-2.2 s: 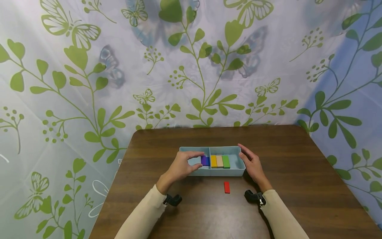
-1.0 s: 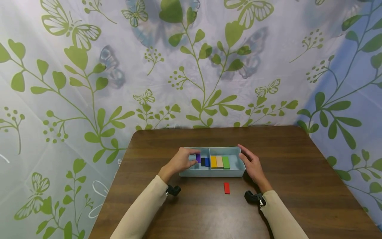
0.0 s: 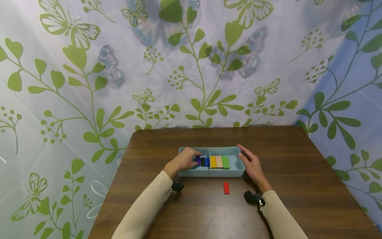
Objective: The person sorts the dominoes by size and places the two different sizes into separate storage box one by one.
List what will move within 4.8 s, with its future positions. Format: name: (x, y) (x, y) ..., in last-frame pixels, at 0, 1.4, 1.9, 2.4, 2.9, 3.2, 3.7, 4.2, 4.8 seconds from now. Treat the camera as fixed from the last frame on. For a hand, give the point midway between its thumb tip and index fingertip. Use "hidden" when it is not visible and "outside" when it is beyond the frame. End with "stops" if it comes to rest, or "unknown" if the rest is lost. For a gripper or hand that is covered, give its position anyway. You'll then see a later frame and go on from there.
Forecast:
left hand: (203, 160) (204, 160) (206, 156) (211, 157) (215, 161) (218, 163) (223, 168) (228, 175) (231, 182)

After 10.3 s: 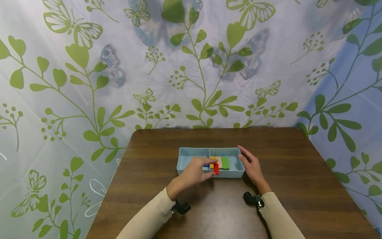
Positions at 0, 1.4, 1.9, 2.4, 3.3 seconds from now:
red domino: (216, 168) (195, 159) stops
left hand: (220, 169) (199, 159) stops

